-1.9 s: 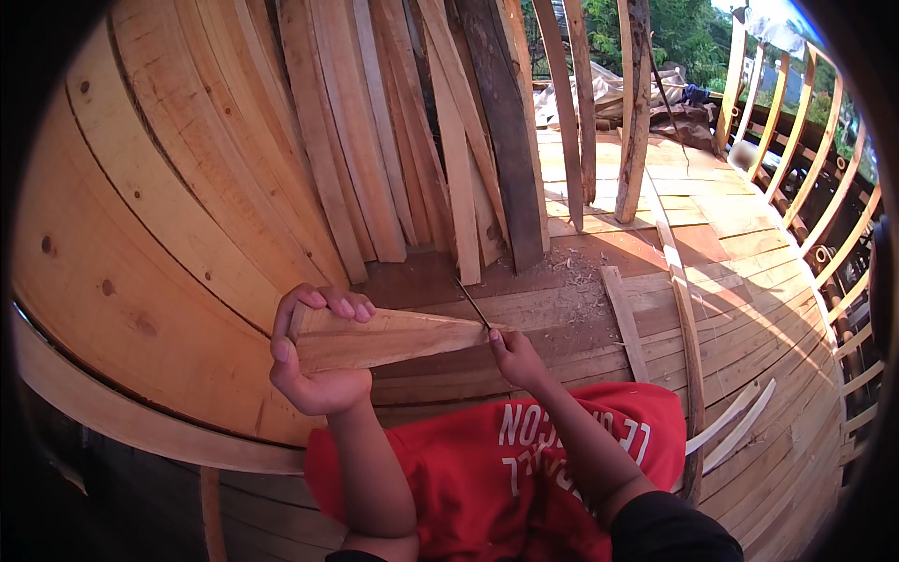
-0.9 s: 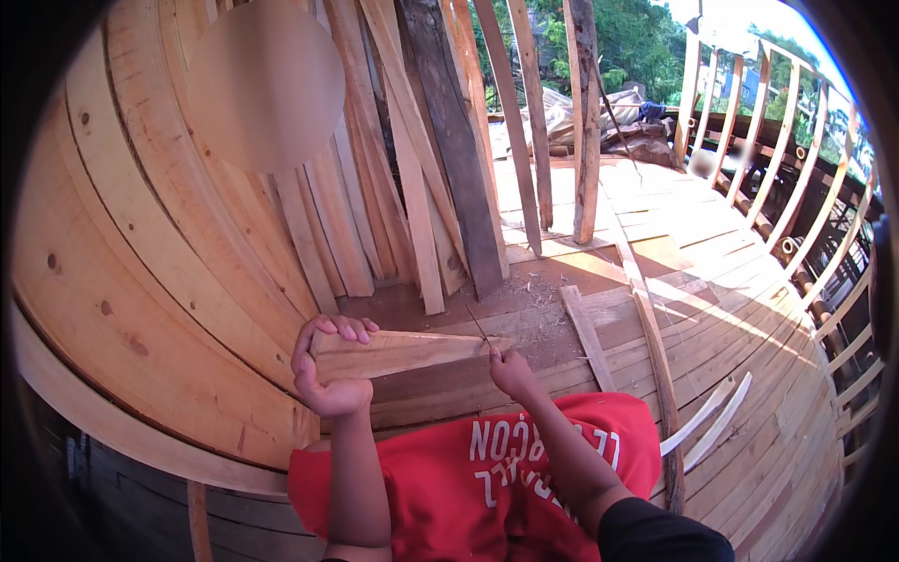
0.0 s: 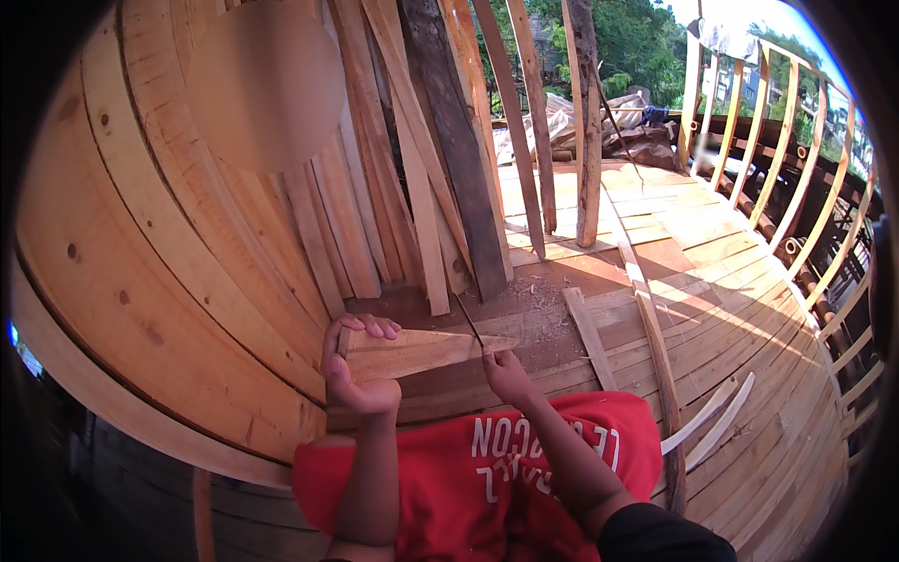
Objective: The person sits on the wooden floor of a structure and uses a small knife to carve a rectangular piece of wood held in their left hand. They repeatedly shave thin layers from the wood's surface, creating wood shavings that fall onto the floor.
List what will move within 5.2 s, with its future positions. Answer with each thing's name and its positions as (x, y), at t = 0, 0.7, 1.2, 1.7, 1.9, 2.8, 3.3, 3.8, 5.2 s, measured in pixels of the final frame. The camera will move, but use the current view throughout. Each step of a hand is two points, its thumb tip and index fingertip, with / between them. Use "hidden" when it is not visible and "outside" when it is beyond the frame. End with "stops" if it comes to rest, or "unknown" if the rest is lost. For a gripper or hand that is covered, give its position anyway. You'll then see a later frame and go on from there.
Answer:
tapered wooden plank: (414, 351) (429, 349) (462, 342) (462, 343) (445, 342) (444, 348) (393, 329) (381, 317) (431, 340)
small knife: (476, 334) (456, 332) (504, 325) (506, 327) (481, 316) (512, 326) (493, 330) (486, 330) (507, 329)
left hand: (337, 360)/(363, 329) (337, 353)/(355, 328) (371, 345)/(391, 316) (397, 336)/(417, 306) (393, 333)/(416, 301) (394, 349)/(428, 330) (329, 329)/(354, 313) (313, 323)/(333, 305) (368, 343)/(395, 324)
right hand: (490, 348)/(493, 369) (486, 335)/(484, 356) (515, 329)/(508, 349) (525, 329)/(517, 344) (505, 323)/(500, 337) (527, 335)/(528, 347) (508, 333)/(510, 352) (501, 330)/(505, 352) (519, 332)/(517, 352)

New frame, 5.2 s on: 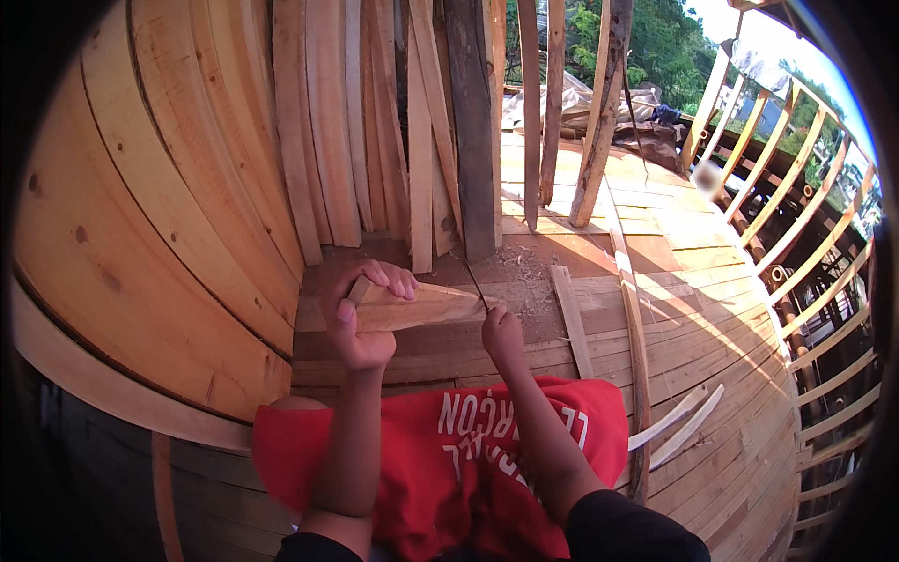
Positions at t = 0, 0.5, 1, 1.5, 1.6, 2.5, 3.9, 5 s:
tapered wooden plank: (414, 306) (397, 306) (400, 301) (395, 290) (389, 290) (419, 305) (406, 305) (386, 294)
small knife: (483, 299) (478, 302) (451, 298) (456, 297) (447, 295) (495, 303) (461, 302) (421, 300)
left hand: (342, 304)/(374, 283) (324, 307)/(358, 285) (327, 311)/(352, 280) (297, 289)/(316, 261) (289, 292)/(307, 265) (339, 317)/(377, 286) (333, 322)/(364, 297) (278, 290)/(295, 267)
right hand: (496, 303)/(490, 324) (494, 307)/(492, 324) (479, 305)/(474, 325) (479, 301)/(474, 324) (471, 300)/(468, 326) (502, 307)/(502, 323) (486, 308)/(482, 328) (454, 303)/(451, 326)

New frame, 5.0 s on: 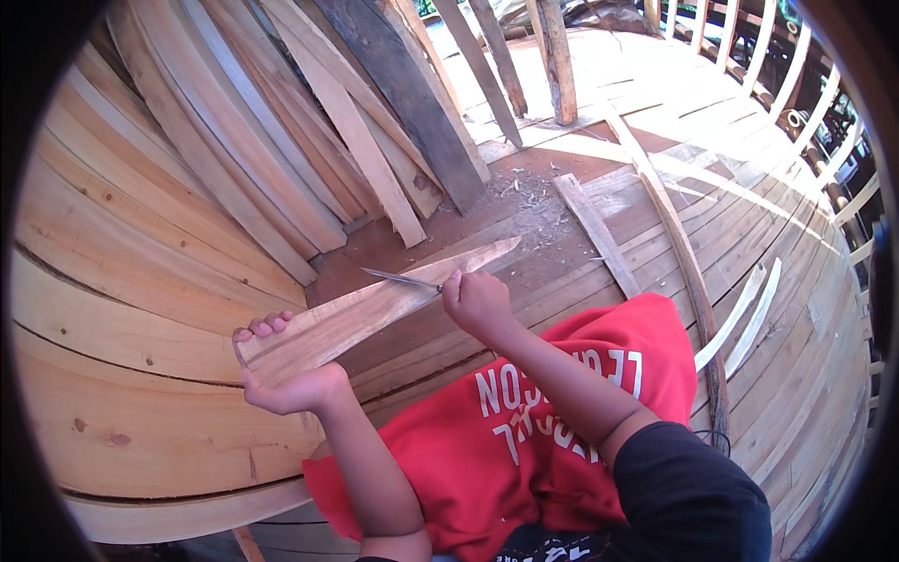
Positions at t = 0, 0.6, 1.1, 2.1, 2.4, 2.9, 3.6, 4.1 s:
tapered wooden plank: (358, 315) (383, 331) (409, 341) (390, 340) (405, 340) (384, 342) (400, 343) (374, 339)
small knife: (419, 284) (414, 278) (435, 274) (437, 279) (499, 254) (461, 265) (488, 260) (451, 273)
left hand: (244, 370)/(250, 336) (268, 387)/(276, 345) (293, 404)/(304, 359) (286, 404)/(297, 355) (302, 406)/(314, 353) (285, 404)/(294, 354) (299, 416)/(309, 362) (281, 400)/(294, 350)
right hand: (454, 273)/(464, 297) (456, 274)/(462, 302) (467, 269)/(467, 295) (460, 278)/(474, 306) (515, 255)/(518, 279) (484, 267)/(488, 284) (506, 258)/(506, 278) (481, 277)/(486, 300)

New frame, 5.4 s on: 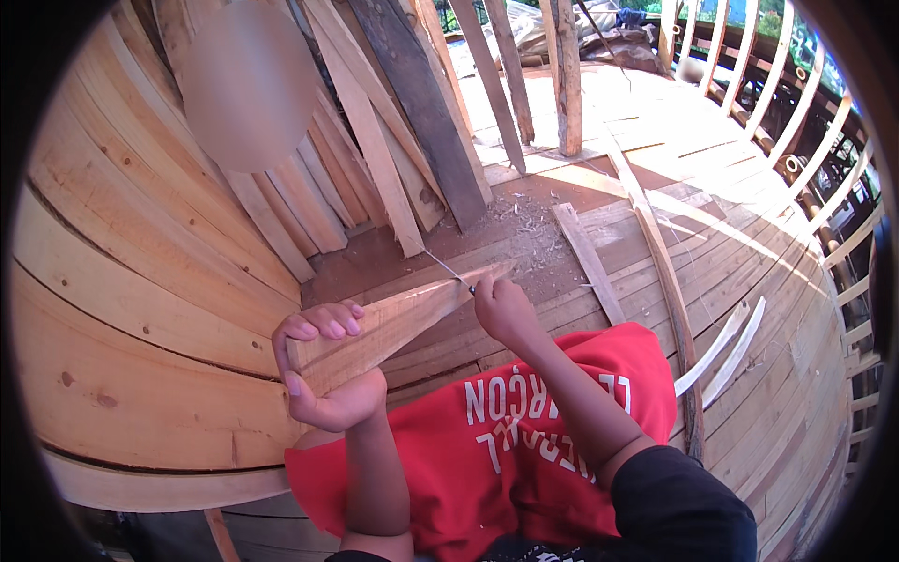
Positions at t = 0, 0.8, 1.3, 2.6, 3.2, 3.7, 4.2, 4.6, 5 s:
tapered wooden plank: (386, 326) (384, 310) (384, 304) (365, 309) (413, 317) (476, 322) (452, 322) (467, 318) (414, 309)
small knife: (458, 277) (463, 268) (512, 262) (449, 275) (500, 269) (517, 264) (473, 267) (462, 274) (427, 288)
left hand: (292, 381)/(309, 333) (267, 368)/(274, 322) (267, 358)/(280, 311) (251, 355)/(265, 312) (274, 375)/(299, 332) (335, 393)/(358, 331) (317, 387)/(333, 329) (314, 390)/(362, 358) (250, 337)/(288, 330)
right hand: (487, 281)/(490, 300) (491, 271)/(491, 292) (525, 265)/(526, 283) (474, 275)/(480, 292) (521, 275)/(518, 291) (528, 270)/(524, 284) (499, 277)/(493, 286) (496, 280)/(488, 295) (472, 289)/(469, 309)

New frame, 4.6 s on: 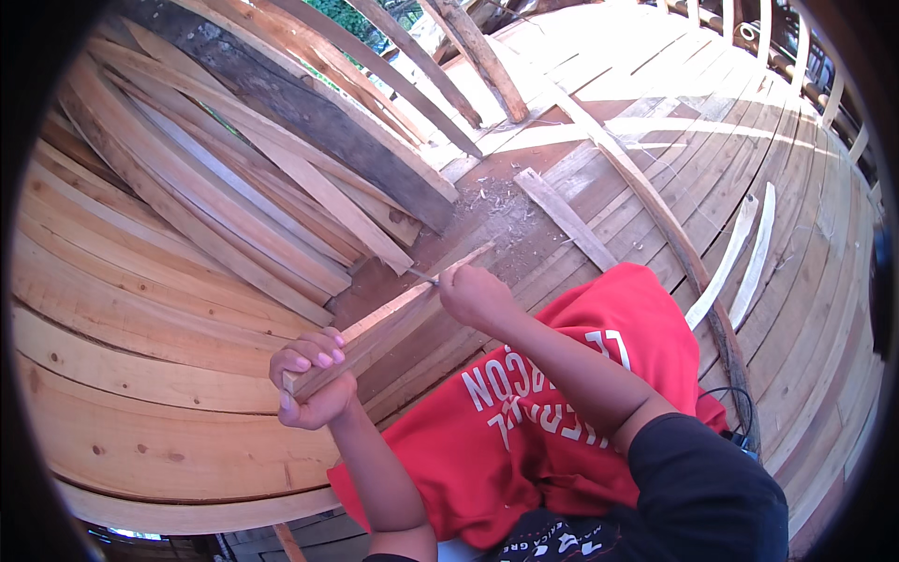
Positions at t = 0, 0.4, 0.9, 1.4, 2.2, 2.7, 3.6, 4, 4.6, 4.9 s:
tapered wooden plank: (382, 322) (369, 325) (369, 321) (377, 313) (373, 326) (352, 341) (308, 315) (312, 315) (377, 296) (358, 311)
small knife: (427, 278) (400, 301) (412, 283) (477, 251) (428, 283) (477, 257) (455, 245) (490, 241) (439, 248) (453, 254)
left hand: (279, 400)/(305, 372) (253, 379)/(276, 368) (241, 381)/(283, 359) (247, 365)/(285, 353) (271, 383)/(290, 378) (269, 388)/(287, 351) (249, 351)/(282, 296) (243, 385)/(277, 312) (302, 353)/(317, 322) (264, 367)/(283, 329)
right hand: (455, 272)/(461, 287) (436, 289)/(447, 305) (439, 284)/(452, 300) (486, 260)/(494, 272) (445, 275)/(455, 292) (492, 261)/(502, 269) (465, 246)/(481, 273) (492, 246)/(509, 263) (448, 252)/(466, 275) (464, 257)/(476, 283)

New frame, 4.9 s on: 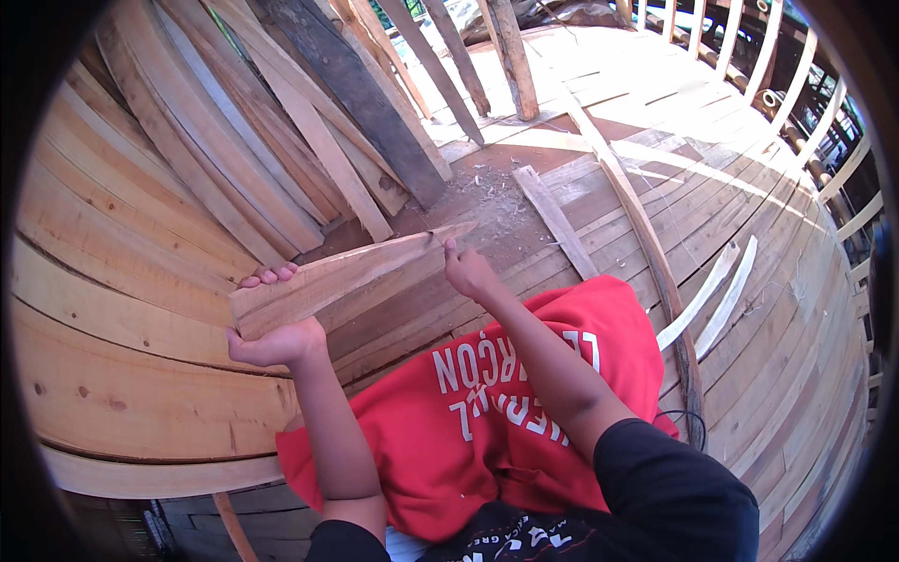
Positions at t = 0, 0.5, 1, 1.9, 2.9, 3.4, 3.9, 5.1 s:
tapered wooden plank: (340, 277) (332, 296) (340, 280) (307, 264) (316, 268) (306, 272) (296, 278) (292, 279)
small knife: (434, 237) (390, 254) (453, 236) (436, 238) (447, 234) (401, 242) (376, 250) (427, 237)
left hand: (229, 323)/(256, 283) (223, 343)/(250, 299) (220, 322)/(255, 278) (206, 310)/(231, 273) (208, 319)/(225, 284) (199, 316)/(213, 279) (204, 326)/(221, 284) (211, 328)/(238, 280)
right hand: (445, 242)/(450, 270) (425, 248)/(428, 272) (464, 242)/(465, 260) (449, 240)/(450, 262) (461, 236)/(460, 257) (423, 243)/(430, 267) (402, 245)/(412, 276) (447, 236)/(456, 253)

